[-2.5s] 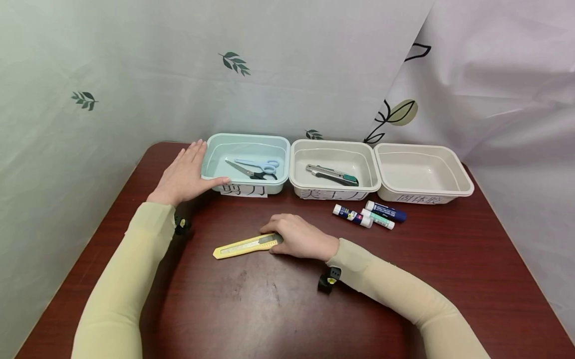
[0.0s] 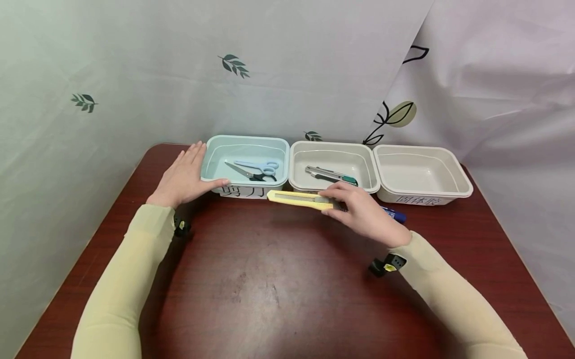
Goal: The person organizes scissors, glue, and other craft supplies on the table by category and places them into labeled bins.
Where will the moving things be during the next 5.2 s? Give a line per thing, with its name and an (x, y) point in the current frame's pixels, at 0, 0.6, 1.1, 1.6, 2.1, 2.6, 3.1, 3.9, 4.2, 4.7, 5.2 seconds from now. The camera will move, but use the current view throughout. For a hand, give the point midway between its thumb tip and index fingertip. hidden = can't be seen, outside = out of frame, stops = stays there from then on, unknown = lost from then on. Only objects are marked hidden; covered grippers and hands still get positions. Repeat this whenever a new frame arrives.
yellow utility knife: (303, 200) (328, 190) (348, 171) (354, 148) (345, 141) (340, 149) (328, 163) stops
right hand: (316, 204) (345, 197) (366, 180) (371, 158) (362, 147) (354, 151) (340, 164) (338, 165) (340, 162) (343, 155) (352, 150)

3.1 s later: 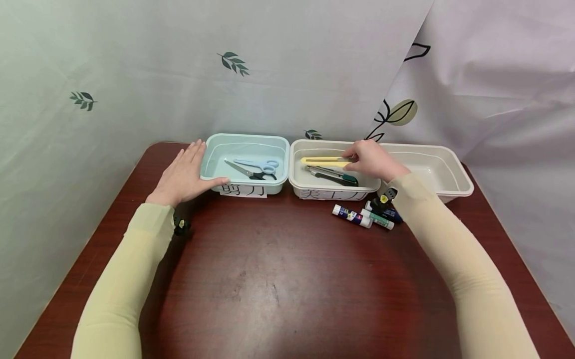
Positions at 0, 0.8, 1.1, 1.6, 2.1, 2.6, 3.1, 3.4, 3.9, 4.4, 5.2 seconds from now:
right hand: (340, 163) (338, 163) (340, 161) (343, 154) (352, 148) (357, 155) (359, 167) (356, 180) (347, 199) (342, 210) (342, 217)

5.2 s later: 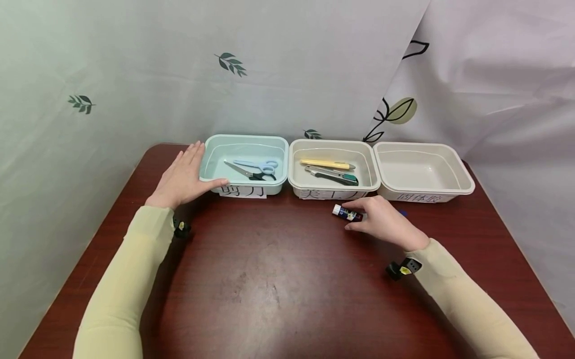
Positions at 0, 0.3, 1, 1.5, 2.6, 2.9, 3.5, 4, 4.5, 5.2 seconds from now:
blue glue stick with white ends and colorful label: (352, 215) (351, 217) (353, 218) (353, 220) (360, 215) (367, 206) (383, 194) (396, 178) (412, 157) (421, 140)
right hand: (342, 217) (344, 215) (342, 217) (342, 218) (353, 210) (360, 203) (378, 190) (393, 174) (409, 150) (419, 131)

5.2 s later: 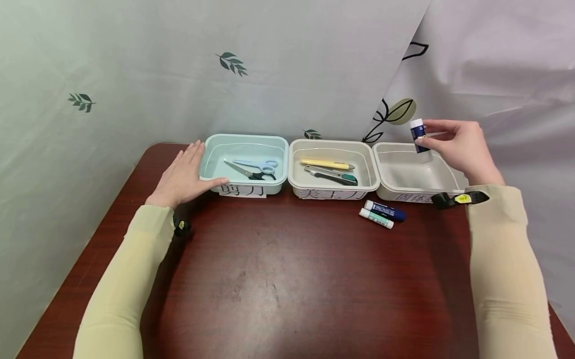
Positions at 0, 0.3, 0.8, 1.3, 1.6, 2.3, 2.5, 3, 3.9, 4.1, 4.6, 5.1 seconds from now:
blue glue stick with white ends and colorful label: (420, 141) (420, 150) (414, 172) (408, 176) stops
right hand: (418, 132) (418, 141) (411, 165) (418, 162) (421, 158) (421, 154) (420, 155) (410, 170) (387, 203) (385, 207) stops

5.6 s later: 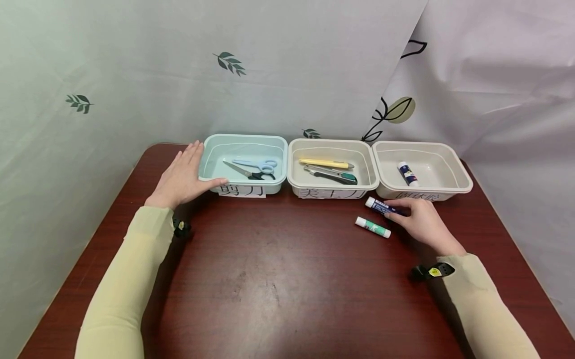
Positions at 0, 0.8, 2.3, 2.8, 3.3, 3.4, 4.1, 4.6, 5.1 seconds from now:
dark blue glue stick with white cap: (385, 209) (407, 190) (437, 158) (432, 164) (431, 169) (432, 177) stops
right hand: (386, 210) (407, 191) (439, 155) (434, 161) (435, 164) (435, 164) (432, 155) (422, 156) (409, 168)

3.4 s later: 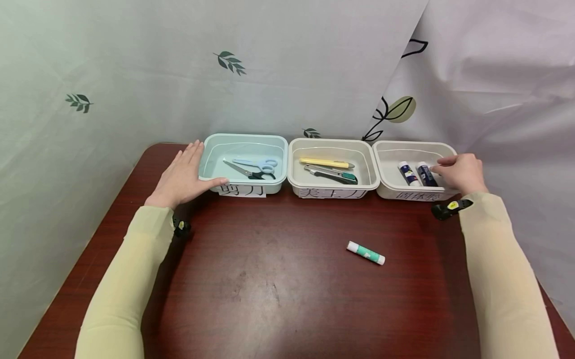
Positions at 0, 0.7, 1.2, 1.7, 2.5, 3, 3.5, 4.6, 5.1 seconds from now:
right hand: (436, 164) (433, 155) (423, 156) (409, 168) (381, 197) (364, 224) (358, 247) (359, 256) (360, 253)

